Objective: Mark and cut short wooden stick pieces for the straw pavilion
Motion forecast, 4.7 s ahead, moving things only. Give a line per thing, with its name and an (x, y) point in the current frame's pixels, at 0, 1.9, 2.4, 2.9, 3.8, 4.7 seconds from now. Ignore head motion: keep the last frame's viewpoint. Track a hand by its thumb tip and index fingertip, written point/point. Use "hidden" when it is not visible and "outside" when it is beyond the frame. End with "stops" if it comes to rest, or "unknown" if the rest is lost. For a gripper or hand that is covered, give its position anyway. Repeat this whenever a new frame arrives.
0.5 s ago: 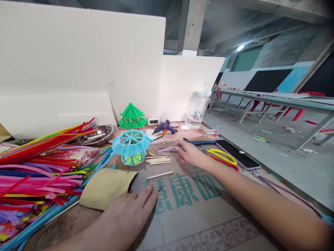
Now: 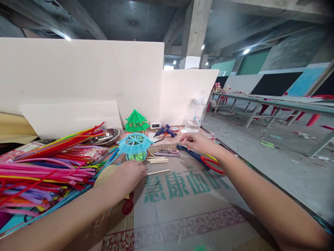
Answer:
red and yellow handled scissors: (202, 158) (181, 172) (176, 178) (175, 182) (175, 189) (179, 196)
thin wooden stick: (158, 172) (146, 138) (167, 152) (167, 152) (164, 160) (165, 169)
left hand: (145, 171)/(145, 174) (145, 149)/(150, 155) (158, 165)/(159, 174) (158, 164)/(162, 170) (160, 180)/(167, 153) (158, 188)/(168, 168)
right hand: (182, 142)/(180, 143) (182, 182)/(173, 170) (179, 192)/(165, 173) unknown

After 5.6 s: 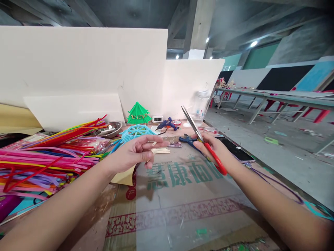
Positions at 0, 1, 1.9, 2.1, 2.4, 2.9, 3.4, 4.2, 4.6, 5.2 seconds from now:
red and yellow handled scissors: (201, 139) (205, 143) (220, 133) (212, 132) (199, 143) (202, 142) (188, 155) (183, 165) stops
thin wooden stick: hidden hidden hidden hidden hidden (171, 142) (165, 138) (173, 142) stops
left hand: (157, 156)/(164, 145) (166, 146)/(175, 140) (195, 142)/(196, 139) (168, 146)/(175, 146) (162, 157)/(159, 155) (164, 148)/(167, 147) (164, 146)/(165, 150) (164, 150)/(163, 161) (164, 151)/(165, 162) (166, 152)/(168, 162)
right hand: (193, 142)/(192, 139) (200, 145)/(200, 139) (215, 136)/(215, 131) (206, 137)/(207, 133) (195, 146)/(195, 139) (194, 144)/(192, 141) (187, 166)/(182, 158) (182, 177)/(175, 165) (183, 177)/(176, 167) (179, 172)/(175, 166)

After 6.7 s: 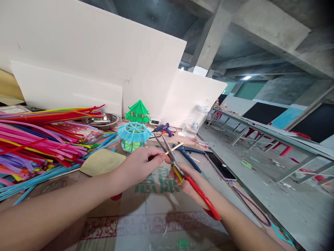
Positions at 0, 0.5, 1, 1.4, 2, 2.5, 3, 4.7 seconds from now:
red and yellow handled scissors: (179, 172) (178, 172) (181, 174) (179, 179) (183, 185) (182, 185) (180, 186) (191, 155)
thin wooden stick: (174, 149) (173, 148) (170, 149) (167, 154) (171, 159) (170, 156) (171, 158) hidden
left hand: (164, 156)/(169, 164) (165, 156)/(169, 164) (166, 157)/(163, 166) (164, 168)/(171, 153) (170, 174)/(175, 165) (164, 171)/(172, 161) (166, 173)/(176, 162) (166, 156)/(162, 160)
right hand: (182, 184)/(165, 162) (178, 180)/(166, 166) (175, 179)/(170, 177) (180, 190)/(166, 182) (182, 198)/(166, 187) (176, 201)/(169, 189) (175, 202)/(167, 190) (182, 157)/(184, 151)

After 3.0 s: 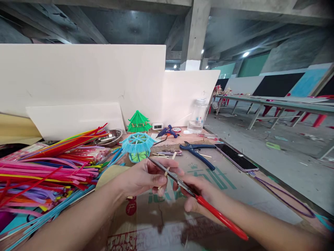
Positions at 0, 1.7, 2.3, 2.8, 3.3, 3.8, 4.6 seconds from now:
red and yellow handled scissors: (188, 190) (197, 153) (191, 160) (188, 159) (190, 163) stops
thin wooden stick: (170, 165) hidden (208, 153) stops
left hand: (166, 181)/(177, 167) (167, 163)/(165, 166) (158, 156)/(158, 165) (149, 151)/(153, 157) (149, 157)/(152, 157) (150, 157)/(154, 156) (150, 158)/(150, 161)
right hand: (183, 210)/(178, 196) (189, 158)/(190, 151) (192, 167)/(189, 155) (188, 160)/(184, 154) (150, 152)/(156, 162) (154, 152)/(158, 163) (209, 145)/(209, 149)

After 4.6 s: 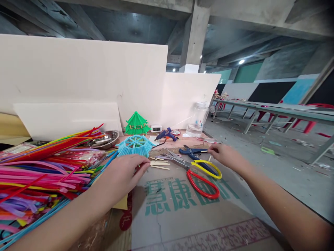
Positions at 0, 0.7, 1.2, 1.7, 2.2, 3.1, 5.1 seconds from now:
red and yellow handled scissors: (192, 169) (192, 169) (192, 169) (192, 169) (191, 169) (163, 159) (148, 170)
thin wooden stick: hidden hidden (170, 164) (163, 171) (150, 147) (142, 131) (153, 143)
left hand: (148, 164)/(149, 167) (156, 168)/(157, 170) (161, 168)/(162, 169) (159, 173)/(161, 178) (149, 156)/(149, 161) (136, 141)/(139, 148) (138, 156)/(143, 159)
right hand: (210, 150)/(210, 155) (193, 161)/(191, 164) (182, 166)/(179, 162) (169, 165)/(165, 167) (198, 179)/(191, 163) (169, 167)/(163, 159) (158, 183)/(146, 165)

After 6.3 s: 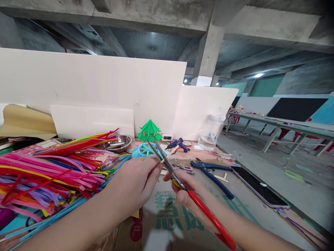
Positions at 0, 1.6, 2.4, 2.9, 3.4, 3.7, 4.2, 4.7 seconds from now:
red and yellow handled scissors: hidden (195, 216) (196, 225) (195, 221) (188, 212) (188, 214) (194, 196) (193, 199)
thin wooden stick: (170, 154) (176, 178) (177, 184) (172, 179) (172, 179) (170, 178) (179, 164) (181, 171)
left hand: (159, 166)/(159, 177) (172, 199)/(184, 184) (174, 211)/(187, 194) (168, 204)/(183, 186) (169, 199)/(183, 182) (167, 198)/(182, 182) (175, 175)/(169, 185) (172, 183)/(171, 195)

